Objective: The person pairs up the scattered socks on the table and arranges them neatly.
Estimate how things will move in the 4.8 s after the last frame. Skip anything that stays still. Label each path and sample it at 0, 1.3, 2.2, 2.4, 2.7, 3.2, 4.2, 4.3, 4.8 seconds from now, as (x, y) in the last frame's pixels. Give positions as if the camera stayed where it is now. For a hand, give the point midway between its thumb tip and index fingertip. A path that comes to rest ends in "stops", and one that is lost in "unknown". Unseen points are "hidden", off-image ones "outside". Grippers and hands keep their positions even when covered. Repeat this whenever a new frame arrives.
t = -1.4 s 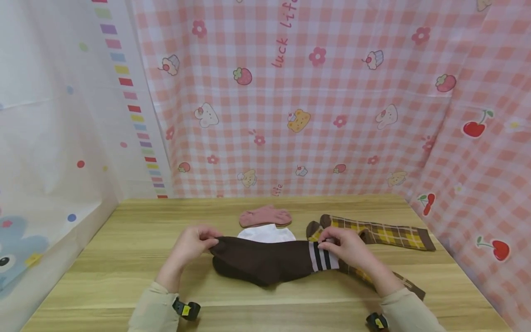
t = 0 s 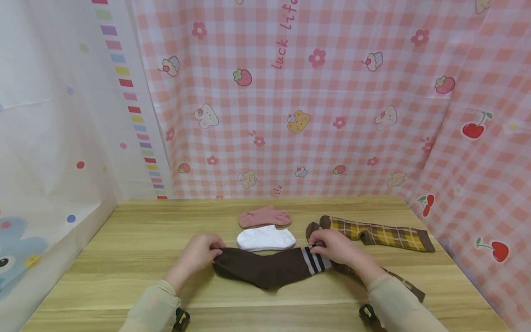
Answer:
left hand: (224, 247) (226, 254) (221, 254) (219, 254) (219, 251) (220, 247) (237, 243) (240, 243) (249, 242)
right hand: (307, 245) (305, 246) (314, 243) (315, 243) (314, 241) (320, 237) (336, 238) (337, 238) (342, 242)

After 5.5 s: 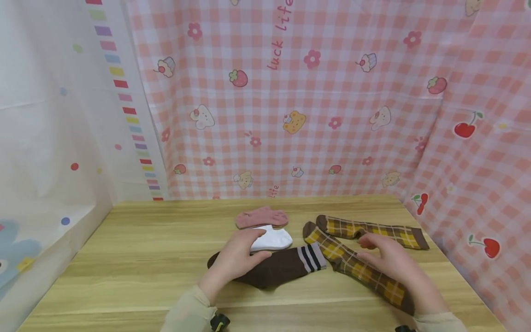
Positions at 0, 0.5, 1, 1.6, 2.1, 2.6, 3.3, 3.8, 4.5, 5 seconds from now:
left hand: (266, 239) (285, 235) (297, 234) (304, 229) (307, 224) (306, 223) (311, 227) stops
right hand: (351, 245) (363, 244) (373, 246) (381, 252) (383, 259) (387, 271) stops

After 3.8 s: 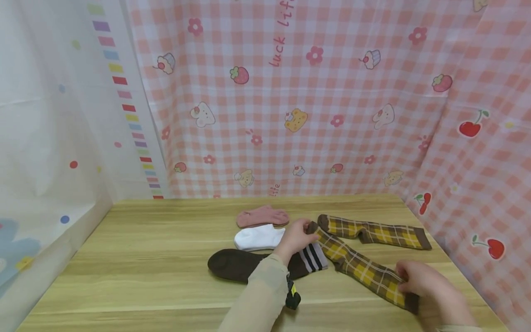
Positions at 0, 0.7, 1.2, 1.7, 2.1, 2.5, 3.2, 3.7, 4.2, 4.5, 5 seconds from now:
yellow and brown plaid sock: (359, 266) (358, 265) (358, 264) (360, 263) (363, 259) (362, 248) (358, 238) (353, 234) (348, 230) (347, 230) (341, 232)
left hand: (311, 225) (311, 229) (312, 228) (312, 225) (312, 221) (307, 212) (301, 205) (296, 202) (290, 199) (289, 199) (283, 202)
right hand: (392, 277) (389, 276) (388, 275) (393, 265) (397, 257) (401, 249) (402, 236) (399, 230) (395, 223) (395, 221) (389, 222)

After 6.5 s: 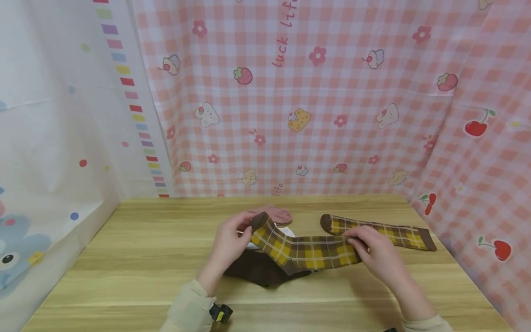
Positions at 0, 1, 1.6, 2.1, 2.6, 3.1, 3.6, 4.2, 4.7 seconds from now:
yellow and brown plaid sock: (302, 254) (284, 276) (278, 289) (278, 302) stops
left hand: (254, 220) (235, 246) (223, 263) (224, 276) (222, 282) (217, 285) (213, 281) (214, 273) (216, 266)
right hand: (341, 236) (323, 248) (317, 257) (315, 265) (315, 273) (316, 276) (317, 274) (321, 267) (322, 259)

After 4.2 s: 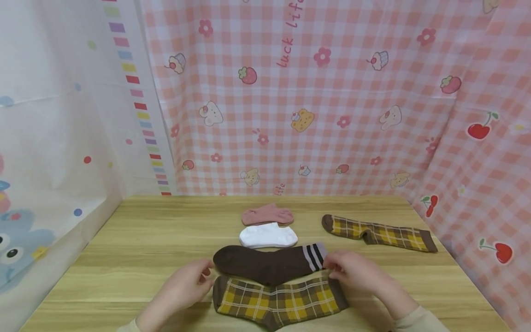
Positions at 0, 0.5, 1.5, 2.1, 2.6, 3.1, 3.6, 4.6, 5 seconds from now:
yellow and brown plaid sock: (377, 233) (377, 233) (377, 233) (377, 233) (389, 235) (393, 237) (398, 242) (370, 267) (367, 268)
left hand: (217, 271) (219, 265) (235, 254) (250, 253) (265, 252) (279, 249) (289, 247) (301, 241) (308, 235)
right hand: (323, 267) (324, 259) (335, 239) (340, 231) (343, 232) (347, 235) (353, 237) (344, 246) (343, 246)

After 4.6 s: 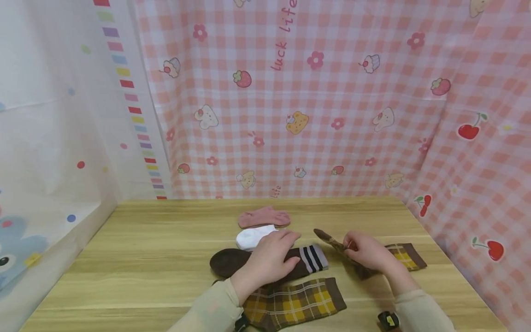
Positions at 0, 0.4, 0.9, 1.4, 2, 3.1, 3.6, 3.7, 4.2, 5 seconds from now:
yellow and brown plaid sock: (366, 267) (363, 268) (364, 262) (364, 262) (365, 261) (366, 262) (364, 262) (364, 262) (364, 261) (363, 250)
left hand: (297, 242) (304, 237) (306, 231) (310, 230) (305, 234) (310, 238) (314, 238) (314, 239) (312, 239) (309, 231)
right hand: (340, 247) (339, 247) (352, 242) (368, 236) (396, 235) unknown

